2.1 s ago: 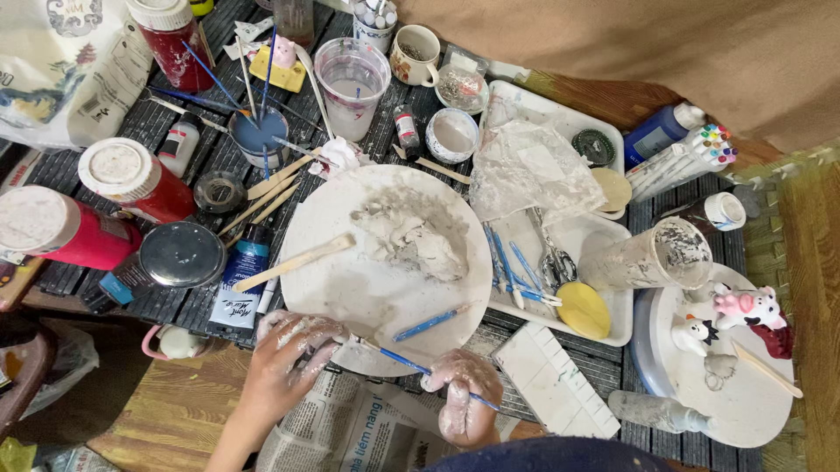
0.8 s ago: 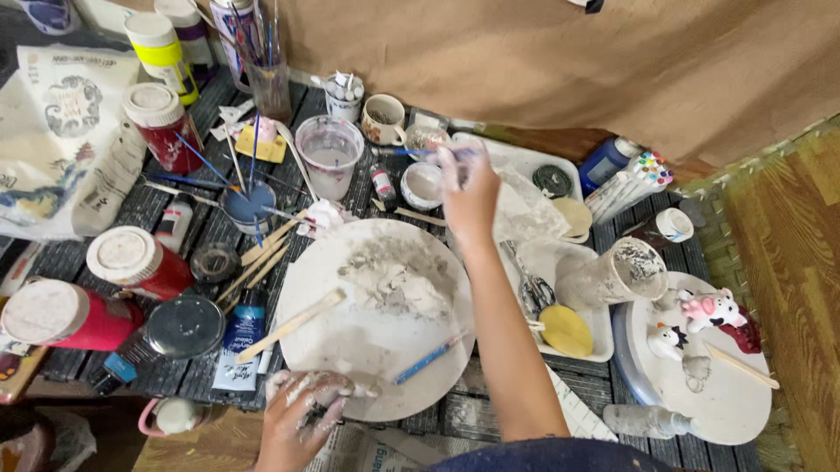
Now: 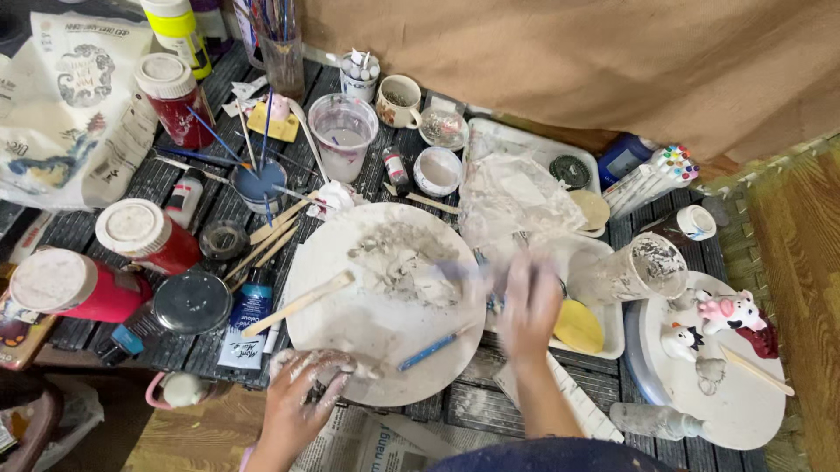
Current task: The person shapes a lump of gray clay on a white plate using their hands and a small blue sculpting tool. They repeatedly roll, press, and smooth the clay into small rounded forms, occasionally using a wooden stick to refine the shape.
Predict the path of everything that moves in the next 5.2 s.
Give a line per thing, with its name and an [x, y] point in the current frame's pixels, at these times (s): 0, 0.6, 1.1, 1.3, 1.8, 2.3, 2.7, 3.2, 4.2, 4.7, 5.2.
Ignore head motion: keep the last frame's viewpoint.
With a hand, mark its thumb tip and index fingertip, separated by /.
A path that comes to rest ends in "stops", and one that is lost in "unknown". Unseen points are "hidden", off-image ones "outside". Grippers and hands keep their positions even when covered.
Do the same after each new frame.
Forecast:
blue-handled paintbrush: [475, 273] [437, 384] [425, 344] [390, 348] [388, 335] [386, 336] [387, 336] [423, 346] [427, 357] [433, 369] [424, 366]
small gray clay figure: [352, 366] [357, 371] [362, 372] [367, 374] [362, 379] [367, 381] [372, 381] [381, 377] [399, 383] [395, 379] [392, 375]
left hand: [344, 376]/[342, 358] [348, 380]/[347, 366] [351, 383]/[350, 368] [350, 389]/[351, 367] [359, 403]/[349, 360] [364, 392]/[354, 368] [359, 396]/[364, 384] [372, 400]/[367, 373] [388, 405]/[381, 384] [387, 398]/[376, 377] [387, 400]/[374, 371]
right hand: [521, 261]/[507, 272] [467, 391]/[457, 382] [468, 392]/[450, 380] [385, 404]/[398, 399] [377, 383]/[394, 373] [376, 385]/[391, 369] [378, 387]/[394, 369] [399, 392]/[428, 378] [412, 402]/[428, 399] [419, 412]/[433, 410] [420, 420]/[426, 405]

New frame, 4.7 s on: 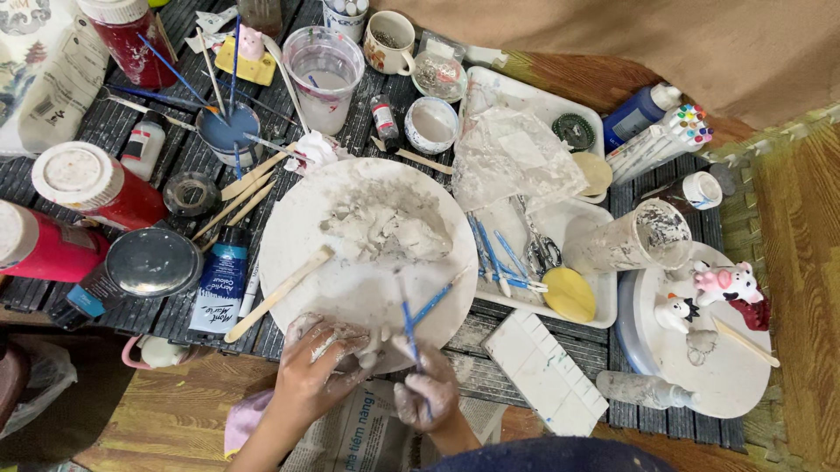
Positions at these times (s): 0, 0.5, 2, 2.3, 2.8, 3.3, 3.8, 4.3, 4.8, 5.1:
blue-handled paintbrush: [412, 336] [402, 332] [421, 341] [439, 339] [423, 337] [412, 347] [414, 345] [438, 333] [428, 314] [435, 311]
small gray clay figure: [371, 345] [369, 341] [319, 325] [319, 326] [324, 327] [323, 326] [323, 328] [329, 313] [330, 312] [332, 326]
flat wooden sculpting stick: [280, 294] [280, 294] [280, 294] [280, 294] [280, 294] [280, 294] [280, 294] [280, 294] [260, 287] [268, 286]
left hand: [363, 364]/[351, 343] [363, 365]/[350, 336] [340, 336]/[308, 303] [341, 337]/[311, 304] [345, 345]/[320, 309] [349, 353]/[318, 295] [348, 346]/[325, 304] [349, 339]/[325, 315] [356, 329]/[322, 278] [357, 353]/[333, 302]
right hand: [395, 379]/[410, 377] [396, 387]/[404, 372] [462, 358]/[444, 354] [480, 350]/[458, 348] [468, 344]/[449, 345] [454, 350]/[437, 352] [459, 345]/[442, 349] [482, 343]/[465, 343] [476, 327]/[460, 324] [479, 328]/[464, 326]

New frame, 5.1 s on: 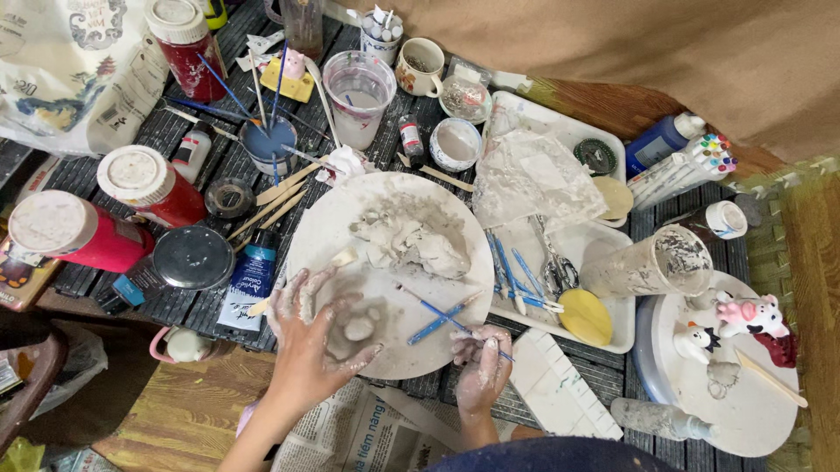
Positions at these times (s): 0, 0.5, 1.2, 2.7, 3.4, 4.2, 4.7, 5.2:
blue-handled paintbrush: [451, 321] [442, 347] [428, 368] [423, 360] [422, 354] [421, 348] [411, 339] [421, 295]
flat wooden sculpting stick: [304, 281] [306, 286] [309, 298] [306, 253] [302, 275] stops
left hand: [375, 356]/[355, 305] [372, 350]/[349, 309] [360, 354]/[344, 322] [347, 352]/[332, 300] [364, 355]/[333, 311] [378, 357]/[341, 312] stops
right hand: [494, 340]/[479, 337] [484, 346]/[468, 350] [467, 374]/[451, 377] [465, 368]/[448, 358] [455, 361]/[443, 351] [445, 351]/[440, 344] [426, 334]/[417, 322] [439, 268]/[430, 264]

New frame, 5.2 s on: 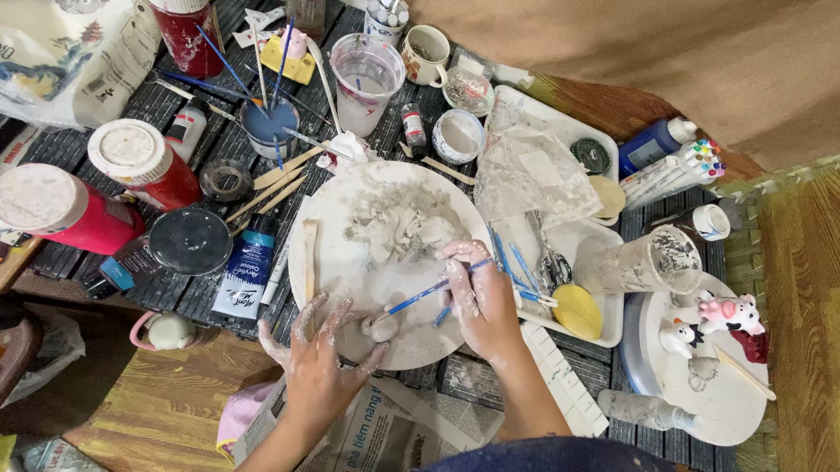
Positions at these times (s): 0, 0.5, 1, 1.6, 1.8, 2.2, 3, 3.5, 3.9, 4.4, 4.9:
blue-handled paintbrush: [430, 290] [433, 286] [438, 284] [415, 298] [425, 290] [456, 287] [458, 318] [453, 319] [466, 319] [495, 306] [430, 316]
left hand: [380, 351]/[345, 308] [381, 351]/[347, 308] [381, 349]/[348, 306] [372, 351]/[342, 307] [374, 351]/[345, 308] [373, 351]/[348, 310] [377, 367]/[369, 305] [390, 340]/[393, 308] [375, 352]/[357, 297] [364, 350]/[342, 289] [364, 361]/[325, 309]
right hand: [451, 264]/[441, 258] [457, 259]/[445, 251] [460, 258]/[449, 248] [436, 274]/[422, 267] [444, 267]/[430, 260] [493, 270]/[480, 262] [514, 318]/[493, 309] [508, 322]/[490, 313] [517, 329]/[503, 323] [535, 328]/[529, 321] [392, 338]/[401, 335]

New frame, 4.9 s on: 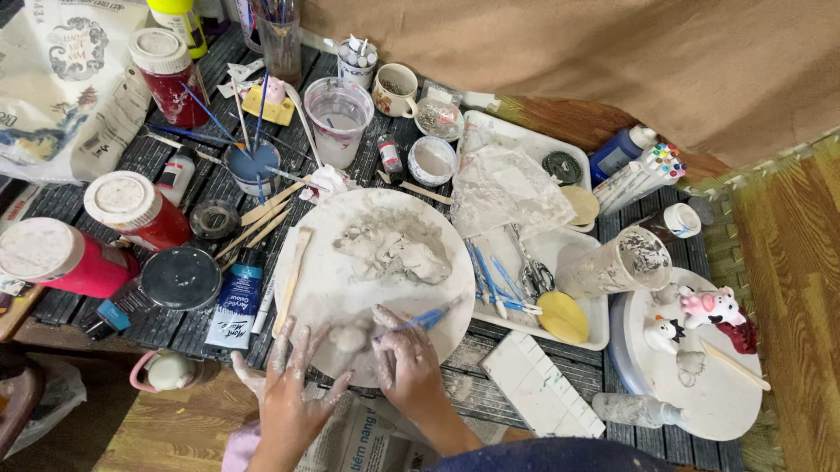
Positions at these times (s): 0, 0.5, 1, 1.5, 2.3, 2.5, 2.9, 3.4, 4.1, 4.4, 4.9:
blue-handled paintbrush: [409, 324] [389, 283] [374, 277] [389, 275] [447, 270] [486, 255] [462, 179] [446, 182] stops
small gray clay figure: [340, 345] [339, 343] [333, 343] [339, 342] [386, 350] stops
large rough gray clay lump: [398, 254] [398, 254] [398, 254] [398, 254] [398, 254] [398, 254] [398, 254] [372, 261] [369, 261] [377, 261] [390, 251]
left hand: [351, 375]/[310, 324] [348, 356]/[318, 325] [345, 357]/[308, 323] [344, 363]/[303, 319] [335, 373]/[321, 329] [330, 371]/[318, 332] [324, 367]/[314, 333] [358, 303]/[338, 248] [363, 295]/[350, 255] [353, 295]/[348, 251] [359, 284]/[346, 250]
right hand: [377, 349]/[385, 345] [392, 326]/[387, 321] [380, 325]/[372, 317] [395, 323]/[388, 312] [452, 313]/[450, 302] [496, 287]/[500, 276] [476, 190]/[493, 174] [378, 294]/[372, 254] [382, 273]/[379, 251] [379, 280]/[381, 262] [382, 275]/[379, 268]

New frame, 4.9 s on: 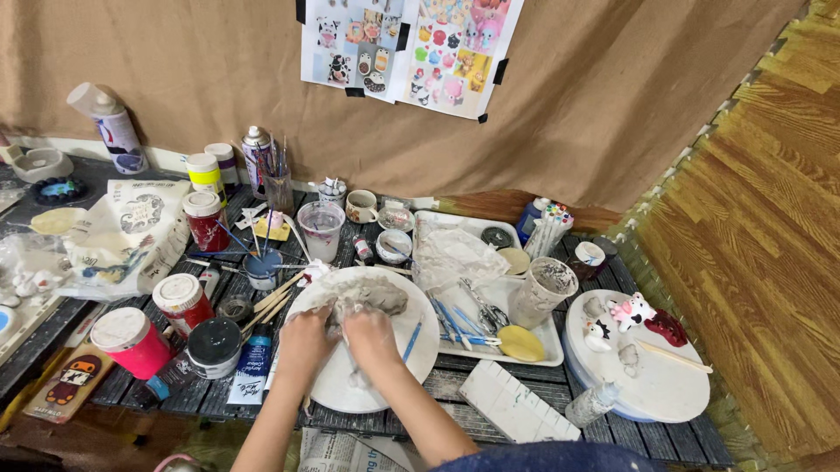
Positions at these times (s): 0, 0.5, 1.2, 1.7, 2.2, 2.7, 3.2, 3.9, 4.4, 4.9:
small piece of gray clay: [357, 316] [423, 326] [420, 369] [413, 380] [398, 375] [355, 377] [359, 328] [363, 276] [364, 268] [332, 333]
left hand: [340, 334]/[328, 309] [345, 349]/[325, 303] [333, 401]/[323, 374] [332, 405]/[324, 382] [338, 411]/[332, 387] [339, 365]/[346, 328] [334, 310]/[352, 279] [360, 273]/[367, 255] [365, 272]/[351, 245] [347, 336]/[338, 327]
right hand: [359, 327]/[356, 322] [421, 313]/[413, 302] [424, 361]/[418, 347] [429, 357]/[411, 371] [410, 363]/[401, 351] [368, 393]/[363, 351] [372, 322]/[363, 283] [374, 253]/[355, 257] [352, 259]/[353, 264] [365, 261]/[353, 246]

